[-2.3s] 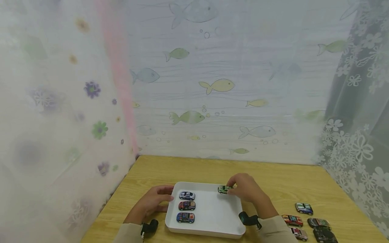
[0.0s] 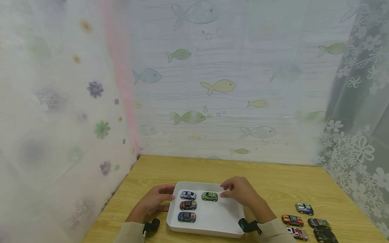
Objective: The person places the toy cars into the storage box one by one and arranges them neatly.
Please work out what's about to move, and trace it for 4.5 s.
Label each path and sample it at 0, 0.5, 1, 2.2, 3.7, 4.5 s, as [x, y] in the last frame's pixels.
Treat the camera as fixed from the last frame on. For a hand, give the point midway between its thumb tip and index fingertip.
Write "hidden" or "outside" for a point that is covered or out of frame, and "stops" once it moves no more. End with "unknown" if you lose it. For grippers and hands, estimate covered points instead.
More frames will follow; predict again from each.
red and orange toy car: [292, 220] [292, 220] [292, 220] [292, 220] [275, 211] [257, 197]
right hand: [219, 191] [239, 192] [261, 198] [292, 217] [274, 211] [255, 198]

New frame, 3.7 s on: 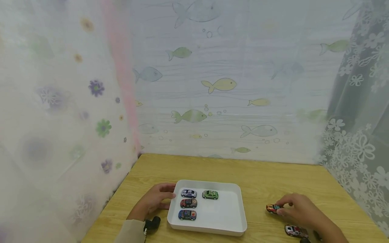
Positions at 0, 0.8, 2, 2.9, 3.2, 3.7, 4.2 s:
red and orange toy car: [275, 209] [257, 196] [232, 192] [215, 198] [214, 201] stops
right hand: [274, 210] [255, 196] [230, 192] [213, 199] [212, 201] stops

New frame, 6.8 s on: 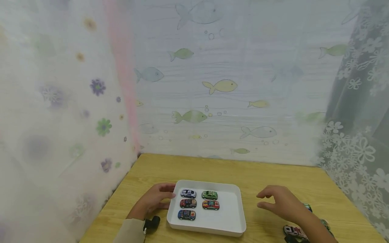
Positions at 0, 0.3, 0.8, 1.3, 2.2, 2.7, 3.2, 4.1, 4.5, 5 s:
white and red toy car: [294, 232] [294, 232] [294, 232] [293, 231] [290, 227] [272, 216] [259, 206] [233, 198] [226, 199] [217, 201]
right hand: [254, 202] [268, 207] [288, 216] [294, 226] [289, 224] [269, 215] [255, 207] [229, 199] [221, 201] [214, 202]

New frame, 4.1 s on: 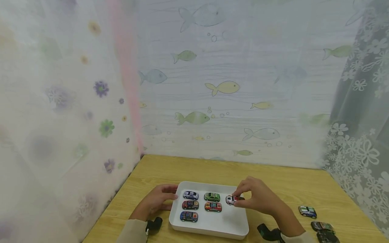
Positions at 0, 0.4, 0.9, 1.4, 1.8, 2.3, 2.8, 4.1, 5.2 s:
white and red toy car: [235, 200] [228, 201] [219, 203] [214, 206] [212, 214] [211, 217] stops
right hand: [231, 201] [224, 203] [216, 204] [212, 207] [209, 214] [208, 218] [208, 218] [266, 193] [311, 209]

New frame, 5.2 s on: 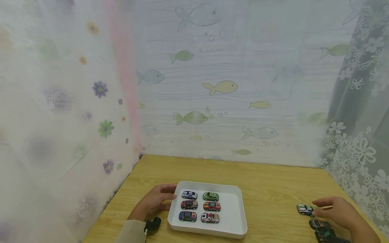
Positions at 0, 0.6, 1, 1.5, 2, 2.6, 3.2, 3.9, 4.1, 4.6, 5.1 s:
white, green and blue toy car: [306, 210] [305, 210] [304, 209] [301, 209] [297, 208] [290, 207] [281, 205] stops
right hand: [309, 207] [306, 210] [304, 211] [301, 211] [296, 210] [289, 208] [279, 204] [274, 204] [276, 205] stops

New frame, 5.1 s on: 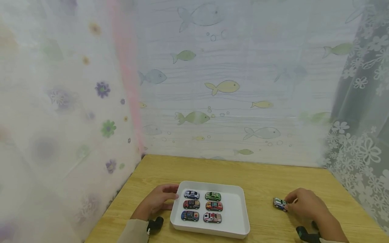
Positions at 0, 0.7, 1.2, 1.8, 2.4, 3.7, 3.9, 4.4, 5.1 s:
white, green and blue toy car: [281, 204] [268, 193] [252, 186] [239, 188] [232, 194] [231, 199] stops
right hand: [282, 204] [269, 193] [253, 186] [241, 187] [233, 193] [232, 197] [232, 197] [232, 194] [239, 190]

